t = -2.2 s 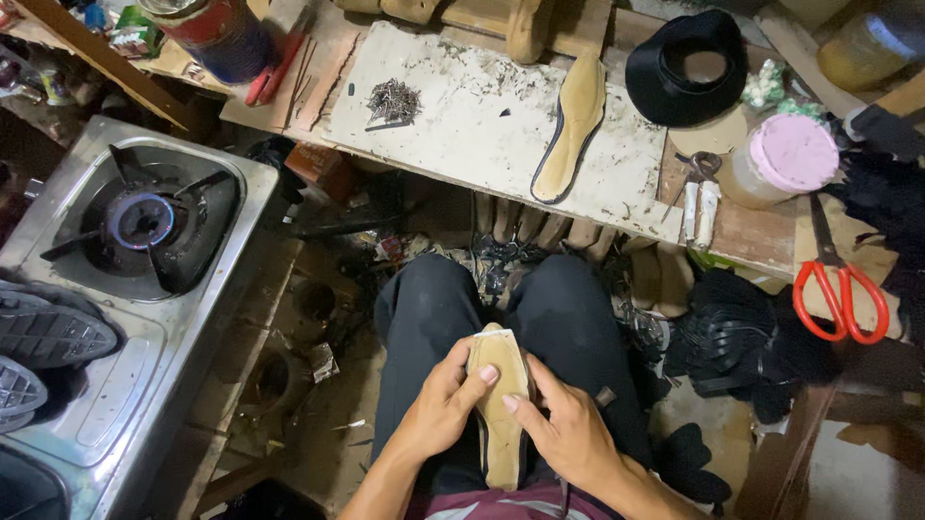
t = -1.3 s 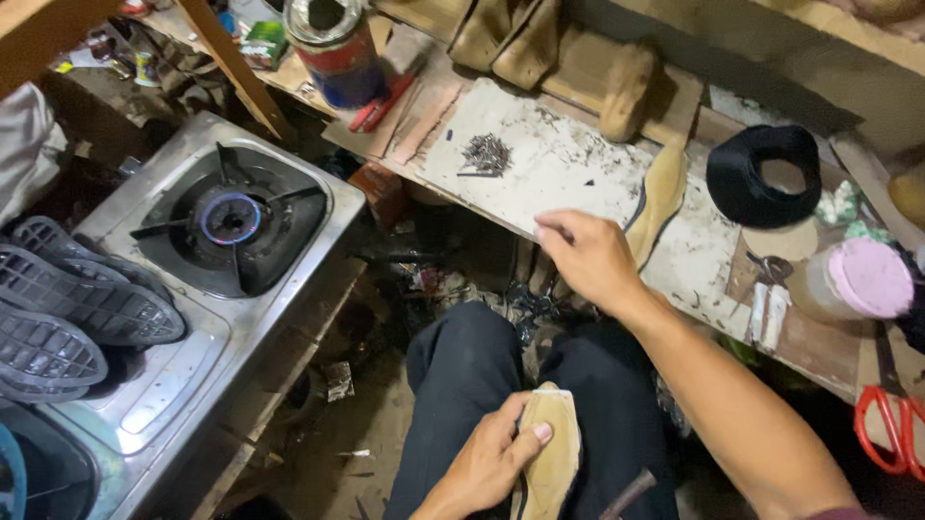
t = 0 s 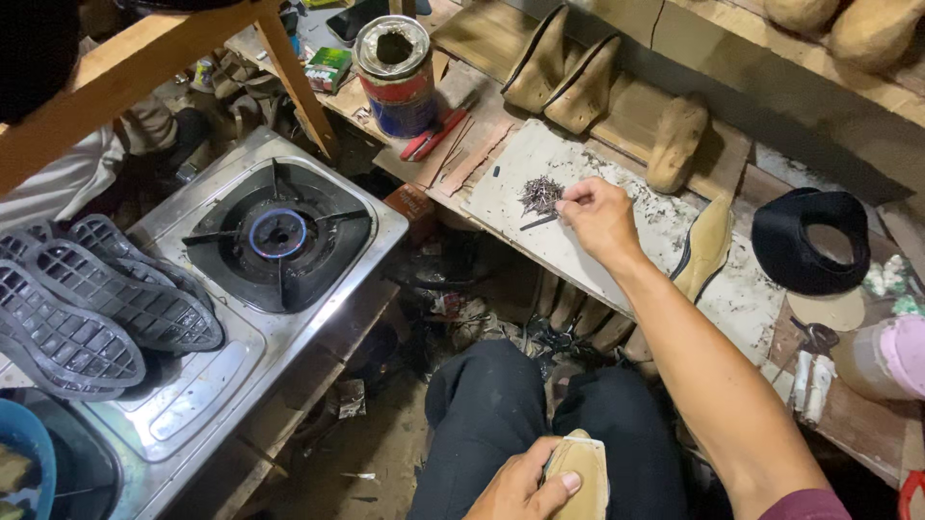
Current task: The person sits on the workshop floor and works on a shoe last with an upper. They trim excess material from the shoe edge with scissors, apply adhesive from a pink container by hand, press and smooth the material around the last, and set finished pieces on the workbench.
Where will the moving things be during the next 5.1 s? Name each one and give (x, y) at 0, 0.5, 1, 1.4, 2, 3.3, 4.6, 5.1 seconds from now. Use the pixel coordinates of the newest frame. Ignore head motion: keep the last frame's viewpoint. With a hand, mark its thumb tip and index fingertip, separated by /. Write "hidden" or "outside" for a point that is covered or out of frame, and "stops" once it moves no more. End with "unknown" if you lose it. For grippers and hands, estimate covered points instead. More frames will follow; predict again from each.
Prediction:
wooden shoe last with tan insole attached: (581, 488) (596, 497) outside outside outside outside outside outside
hammer with white wrapped handle: outside outside outside outside outside outside (755, 389) (755, 389)
small metal nail: (559, 207) (610, 254) (664, 464) (659, 478) (635, 474) hidden hidden hidden
left hand: (571, 474)/(572, 445) (594, 477)/(592, 450) (650, 480)/(640, 449) (655, 490)/(648, 469) (642, 485)/(643, 475) (658, 498)/(637, 454) (608, 516)/(605, 475) (587, 500)/(595, 484)
right hand: (557, 200)/(562, 194) (618, 254)/(618, 240) (665, 467)/(667, 452) (668, 484)/(671, 471) (653, 501)/(662, 481) outside (924, 497)/outside outside

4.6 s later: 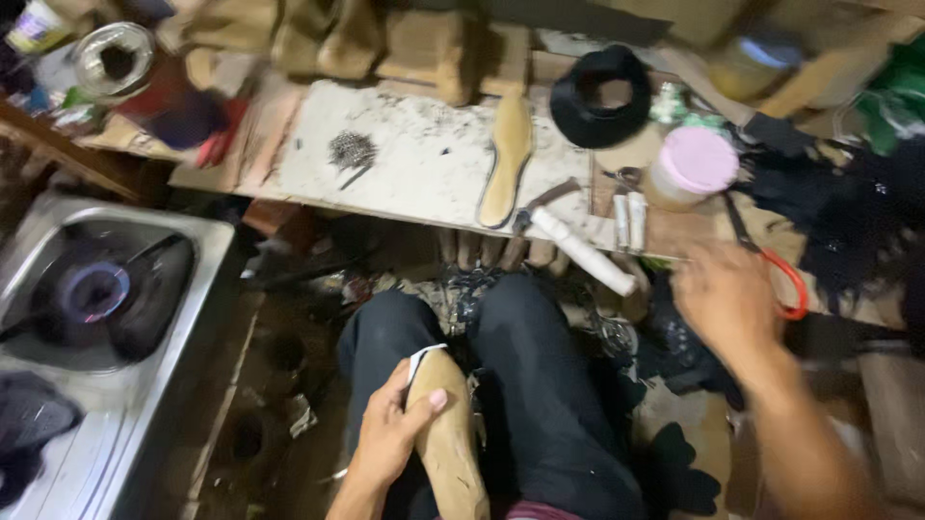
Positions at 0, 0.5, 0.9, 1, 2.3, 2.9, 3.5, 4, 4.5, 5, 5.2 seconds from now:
wooden shoe last with tan insole attached: (448, 436) (441, 451) (438, 460) (440, 462) (460, 481) (470, 470) (489, 430) (371, 392) (364, 407) (348, 426) (345, 432)
red-handled scissors: (757, 257) (747, 266) (566, 436) (549, 454) (502, 439) (534, 431) (601, 327) (538, 417) (516, 427) (533, 451) (536, 455)
left hand: (442, 400)/(445, 369) (418, 395)/(431, 380) (399, 404)/(415, 381) (400, 407)/(416, 383) (425, 436)/(448, 412) (443, 424)/(464, 407) (426, 388)/(458, 350) (447, 408)/(438, 377) (439, 424)/(427, 388) (436, 452)/(422, 413) (437, 458)/(426, 424)
right hand: (683, 268)/(687, 250) (750, 309)/(755, 260) (552, 474)/(561, 450) (541, 487)/(550, 460) (510, 469)/(511, 433) (531, 446)/(552, 431) (567, 353)/(562, 351) (517, 438)/(527, 416) (508, 453)/(520, 416) (535, 468)/(537, 444) (536, 466)/(550, 452)

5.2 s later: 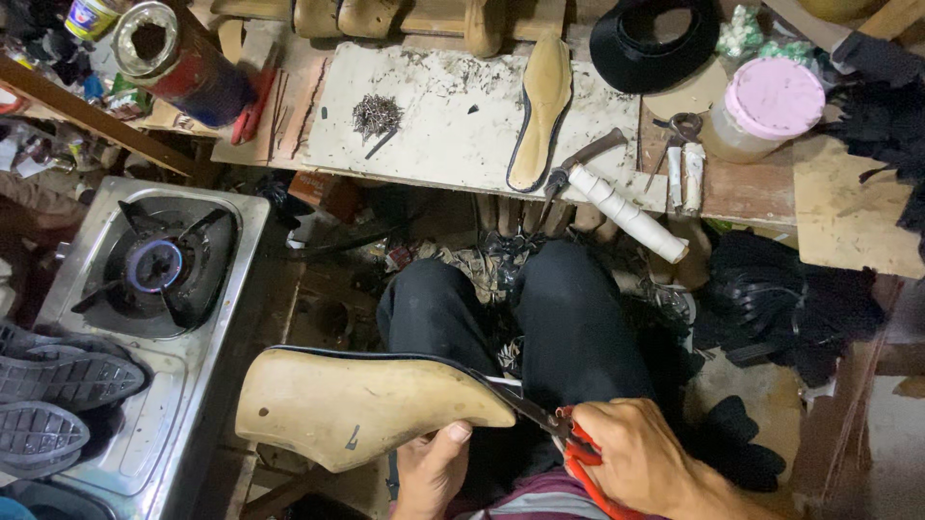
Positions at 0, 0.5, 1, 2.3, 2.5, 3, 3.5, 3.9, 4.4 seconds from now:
wooden shoe last with tan insole attached: (370, 402) (381, 390) (379, 378) (445, 370) (509, 357) (481, 205) outside outside outside
red-handled scissors: (564, 432) (558, 419) (532, 421) (828, 216) stops
bare wooden shoe last: (486, 26) (486, 26) (486, 26) (486, 26) (486, 26) (486, 26) (486, 26) (486, 26) (500, 13)
left hand: (460, 430)/(451, 396) (461, 423)/(448, 388) (434, 400)/(427, 367) (479, 384)/(453, 346) (466, 373)/(453, 324) (398, 319)/(368, 279) (379, 295)/(367, 278) (383, 281)/(374, 270) (395, 283)/(384, 265)
right hand: (562, 444)/(577, 431) (546, 435)/(578, 428) (521, 445)/(534, 405) (756, 264)/(783, 240) (588, 427)/(576, 308) (478, 259)/(455, 179) (374, 25)/outside (374, 32)/outside outside

